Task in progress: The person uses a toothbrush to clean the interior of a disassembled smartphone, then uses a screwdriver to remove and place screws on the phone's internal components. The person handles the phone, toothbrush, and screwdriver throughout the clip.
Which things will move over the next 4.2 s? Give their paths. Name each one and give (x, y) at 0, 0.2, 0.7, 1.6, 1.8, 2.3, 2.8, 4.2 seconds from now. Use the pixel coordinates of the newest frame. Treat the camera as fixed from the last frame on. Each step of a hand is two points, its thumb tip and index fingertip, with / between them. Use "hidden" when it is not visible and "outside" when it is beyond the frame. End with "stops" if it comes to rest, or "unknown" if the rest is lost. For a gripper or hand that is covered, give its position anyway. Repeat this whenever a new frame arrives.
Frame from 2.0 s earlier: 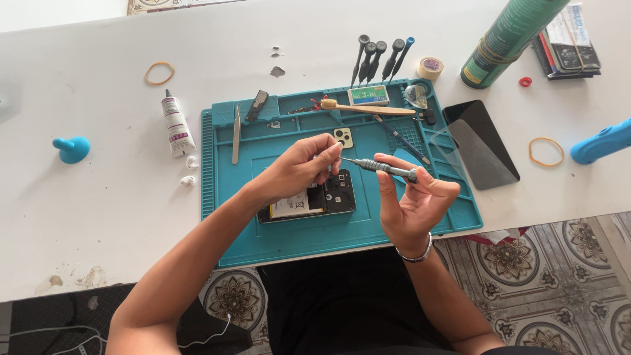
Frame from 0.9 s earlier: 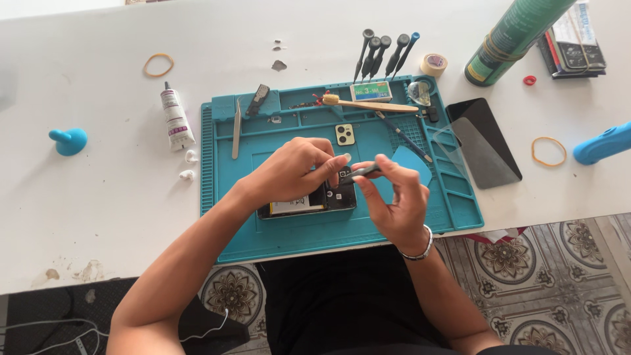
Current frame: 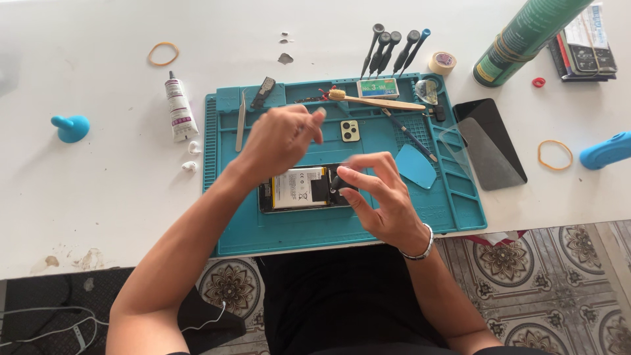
silver precision screwdriver: (340, 180) (341, 179) (338, 176) (335, 181) (339, 184) (336, 183) (292, 204) (317, 136)
left hand: (323, 115)/(315, 145) (307, 99)/(303, 129) (301, 95)/(299, 122) (305, 119)/(300, 122) (304, 119)/(299, 122) (309, 121)/(301, 124) (309, 127)/(301, 126) (314, 209)/(315, 160)
right hand: (341, 195)/(341, 170) (337, 192)/(342, 168) (329, 189)/(338, 163) (325, 194)/(331, 171) (328, 194)/(335, 171) (321, 194)/(326, 172) (315, 193)/(324, 188) (315, 161)/(317, 156)

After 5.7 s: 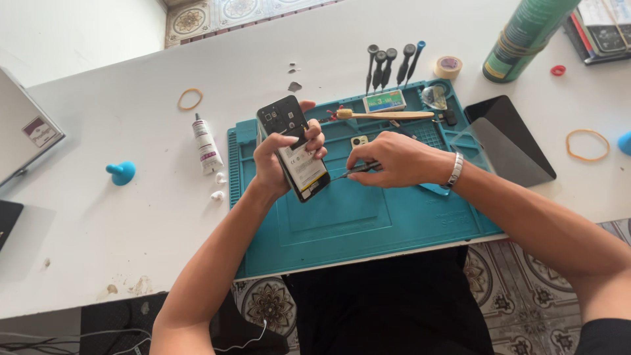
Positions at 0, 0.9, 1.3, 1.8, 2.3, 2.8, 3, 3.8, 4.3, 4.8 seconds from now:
silver precision screwdriver: (363, 169) (357, 175) (364, 167) (403, 138) stops
black-handled screwdriver: (404, 64) (404, 64) (404, 64) (404, 64) (411, 71) (407, 79) (406, 80) (405, 62) (404, 60) (426, 33)
left hand: (289, 142)/(312, 108) (298, 141)/(323, 123) (297, 138)/(320, 123) (298, 134)/(322, 124) (298, 133)/(321, 125) (297, 133)/(320, 124) (297, 133)/(321, 124) (299, 132)/(322, 124) stops
right hand: (355, 179)/(355, 170) (347, 185)/(359, 172) (351, 179)/(367, 169) (390, 93)/(414, 78) (397, 76)/(397, 68) (391, 86)/(395, 66) (391, 87)/(392, 72) (389, 56)/(402, 45) (391, 48)/(397, 46) (427, 1)/(431, 0)

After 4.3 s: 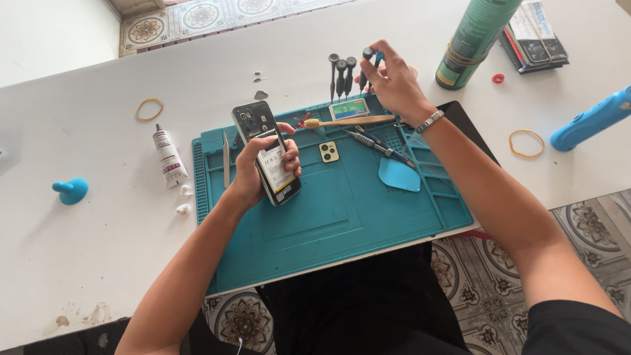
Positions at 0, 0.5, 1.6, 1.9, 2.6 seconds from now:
black-handled screwdriver: (365, 69) (384, 44) (335, 113) (329, 150) (337, 160)
right hand: (352, 58)/(358, 56) (382, 15)/(386, 14) (358, 103)/(356, 106) (326, 157)/(332, 148) (334, 164)/(336, 153)

